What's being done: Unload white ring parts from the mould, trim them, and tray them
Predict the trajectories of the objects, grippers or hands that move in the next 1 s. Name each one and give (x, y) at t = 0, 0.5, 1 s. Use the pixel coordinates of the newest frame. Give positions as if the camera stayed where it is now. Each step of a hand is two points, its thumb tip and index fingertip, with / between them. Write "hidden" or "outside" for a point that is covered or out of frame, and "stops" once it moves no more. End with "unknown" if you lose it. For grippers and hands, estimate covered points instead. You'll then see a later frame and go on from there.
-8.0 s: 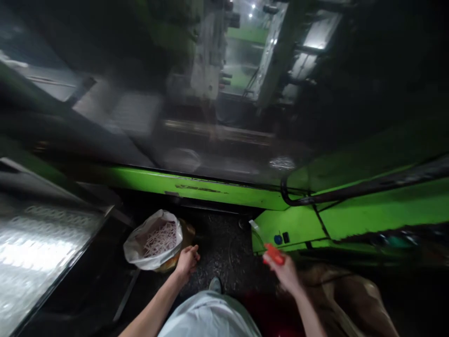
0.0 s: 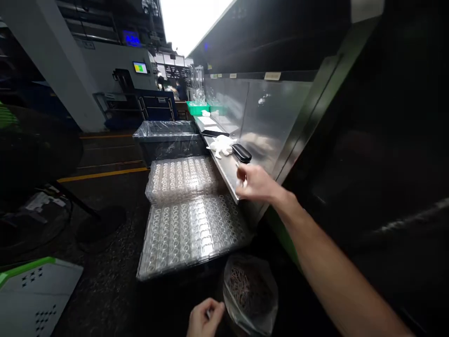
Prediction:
left hand: (224, 298)/(220, 319) (214, 281)/(212, 296) (222, 284)/(220, 297)
right hand: (239, 191)/(240, 185) (248, 179)/(241, 179) (244, 181)/(237, 178)

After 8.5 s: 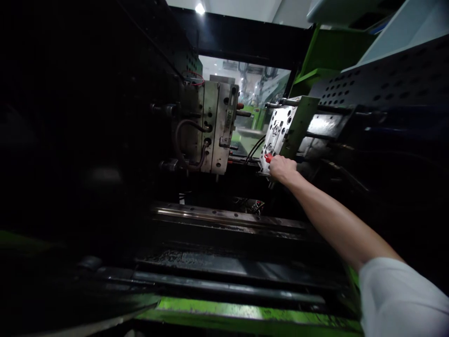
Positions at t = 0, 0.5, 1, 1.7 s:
red-handled pry tool: (269, 158) (272, 158) (229, 199) outside

